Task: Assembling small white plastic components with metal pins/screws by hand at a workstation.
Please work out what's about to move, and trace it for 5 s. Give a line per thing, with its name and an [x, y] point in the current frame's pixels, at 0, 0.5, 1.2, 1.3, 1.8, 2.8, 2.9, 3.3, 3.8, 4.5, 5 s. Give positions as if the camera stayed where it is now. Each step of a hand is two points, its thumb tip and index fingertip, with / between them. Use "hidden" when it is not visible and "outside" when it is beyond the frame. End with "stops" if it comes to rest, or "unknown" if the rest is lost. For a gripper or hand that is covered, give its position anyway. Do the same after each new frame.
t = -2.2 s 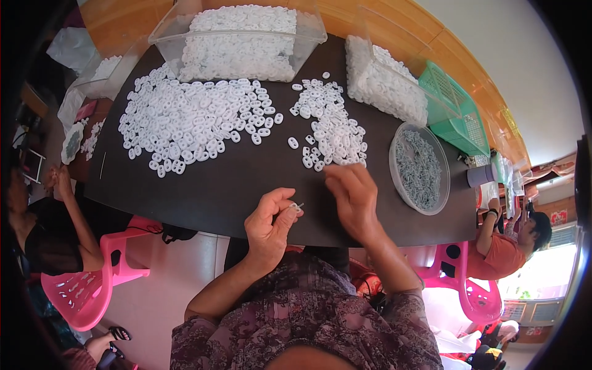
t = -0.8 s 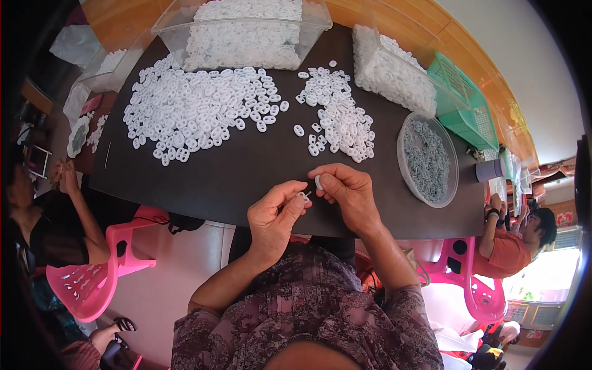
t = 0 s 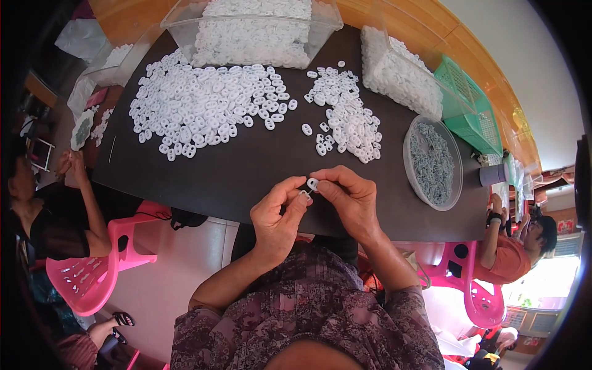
white oval two-hole plastic shell: [313, 184] [311, 183] [311, 184] [311, 184] [305, 189] [310, 188] [310, 188] [309, 192] [305, 192] [305, 199] [302, 203]
left hand: [304, 196]/[302, 178] [301, 195]/[299, 178] [301, 196]/[298, 179] [300, 196]/[298, 179] [300, 195]/[298, 178] [300, 193]/[304, 178] [300, 193]/[304, 178] [303, 197]/[303, 179] [298, 198]/[299, 183] [297, 203]/[300, 188] [292, 207]/[297, 195]
right hand: [321, 186]/[315, 176] [319, 185]/[316, 177] [319, 186]/[315, 178] [318, 186]/[315, 178] [313, 191]/[311, 183] [309, 203]/[315, 180] [310, 203]/[314, 180] [308, 204]/[312, 181] [304, 204]/[311, 182] [301, 207]/[311, 189] [296, 211]/[309, 192]

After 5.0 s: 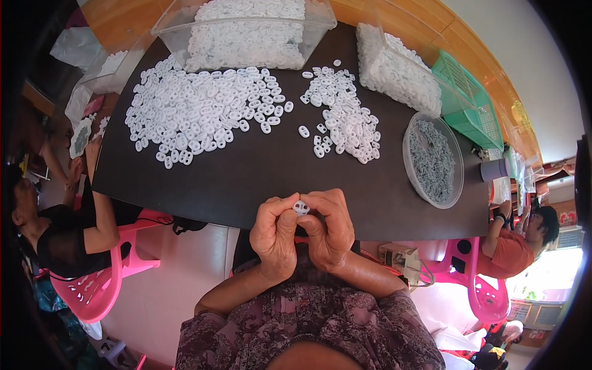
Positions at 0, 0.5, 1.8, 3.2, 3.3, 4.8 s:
left hand: [290, 212]/[295, 200] [290, 217]/[292, 203] [304, 144]/[311, 143] [326, 209]/[325, 201] [326, 210]/[324, 202] [322, 207]/[324, 196]
right hand: [295, 216]/[307, 197] [293, 216]/[304, 200] [416, 53]/[416, 50] [413, 167]/[412, 163] [413, 167]/[414, 162] [338, 208]/[337, 199]

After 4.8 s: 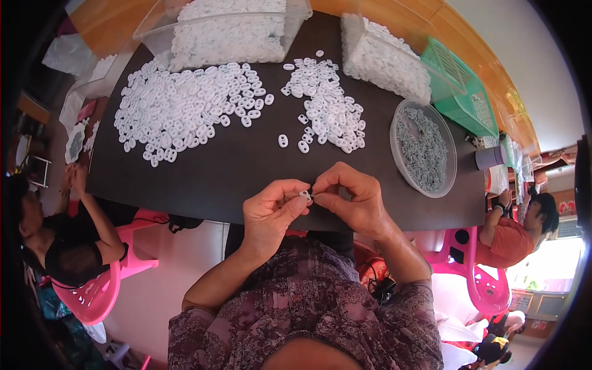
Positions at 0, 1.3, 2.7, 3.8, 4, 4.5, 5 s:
small white plastic insert: [305, 196] [293, 202] [278, 191] [286, 195] stops
small metal pin: [312, 196] [299, 202] [286, 188] [292, 194] [293, 192] [291, 193] hidden
white oval two-hole plastic shell: [303, 146] [303, 146] [299, 159] [300, 185] [301, 186] [297, 188] [291, 190]
left hand: [304, 199]/[306, 186] [296, 203]/[293, 179] [279, 195]/[281, 179] [285, 198]/[288, 185] [285, 200]/[286, 186] [285, 198]/[284, 186] [286, 197]/[284, 181]
right hand: [320, 198]/[319, 190] [306, 205]/[305, 198] [310, 168]/[303, 158] [304, 185]/[299, 173] [306, 186]/[299, 176] [303, 187]/[295, 177] [299, 188]/[297, 182]

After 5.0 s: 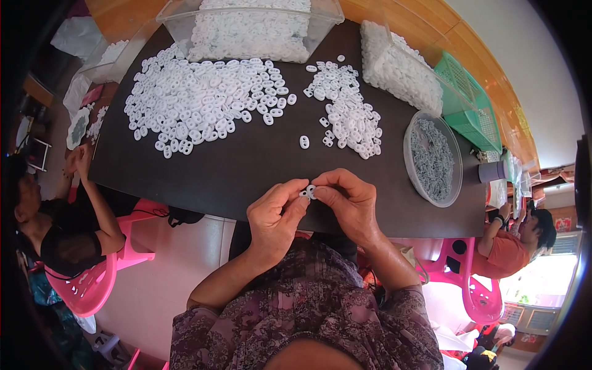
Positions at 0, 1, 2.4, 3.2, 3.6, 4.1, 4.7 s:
small white plastic insert: [303, 194] [307, 194] [307, 196] [301, 202] [301, 206] [303, 204] hidden
white oval two-hole plastic shell: [311, 191] [311, 189] [309, 191] [302, 198] [301, 203] [304, 201] hidden
left hand: [305, 198]/[304, 182] [307, 197]/[308, 176] [302, 199]/[303, 179] [294, 205]/[297, 188] [291, 209]/[296, 197] [292, 204]/[299, 195] [307, 149]/[315, 142]
right hand: [318, 190]/[317, 184] [320, 192]/[315, 180] [307, 204]/[314, 183] [296, 210]/[307, 187] [296, 208]/[306, 193] [302, 205]/[306, 193] [439, 57]/[442, 49]

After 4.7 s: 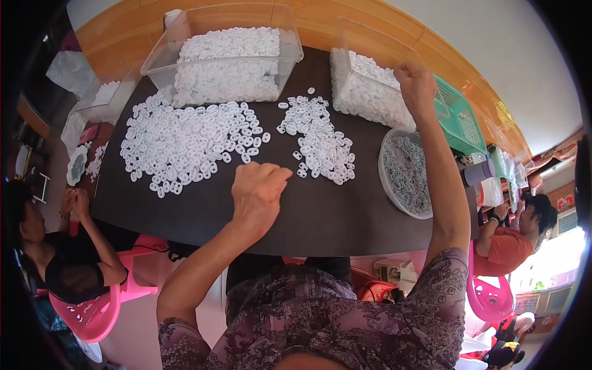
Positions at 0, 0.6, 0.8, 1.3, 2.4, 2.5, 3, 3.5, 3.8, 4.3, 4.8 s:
small white plastic insert: [302, 173] hidden hidden hidden [283, 219] [283, 220] [281, 223] [281, 224] [280, 226] [277, 222] [267, 214]
small metal pin: hidden hidden hidden hidden [289, 218] [288, 219] [287, 220] [286, 222] [284, 222] [282, 220] [274, 212]
left hand: [281, 183]/[287, 176] [294, 185]/[299, 183] [296, 189]/[301, 189] [294, 200]/[296, 204] [282, 220]/[283, 214] [281, 220]/[282, 213] [280, 221]/[283, 216] [281, 223]/[283, 221] [282, 225]/[284, 223] [276, 221]/[279, 217] [265, 215]/[268, 209]
right hand: [400, 73]/[402, 64] [407, 145]/[408, 141] [393, 170]/[393, 167] [387, 174]/[387, 175] [299, 223]/[296, 217] [298, 224]/[294, 218] [293, 225]/[294, 216] [292, 226]/[291, 217] [290, 226]/[289, 219] [288, 223]/[287, 216] [290, 208]/[291, 200]

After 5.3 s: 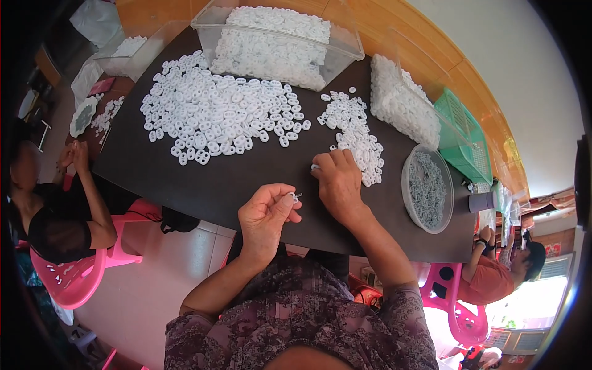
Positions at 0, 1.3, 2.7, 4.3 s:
small white plastic insert: [293, 197] [308, 207] [321, 214] [318, 219]
small metal pin: [299, 195] [311, 205] hidden hidden
white oval two-hole plastic shell: [315, 167] [314, 198] [322, 208] [320, 215]
left hand: [291, 197]/[293, 189] [306, 209]/[306, 190] [311, 208]/[314, 196] [313, 220]/[313, 205]
right hand: [317, 171]/[318, 162] [322, 195]/[316, 190] [318, 220]/[329, 200] [311, 227]/[325, 206]

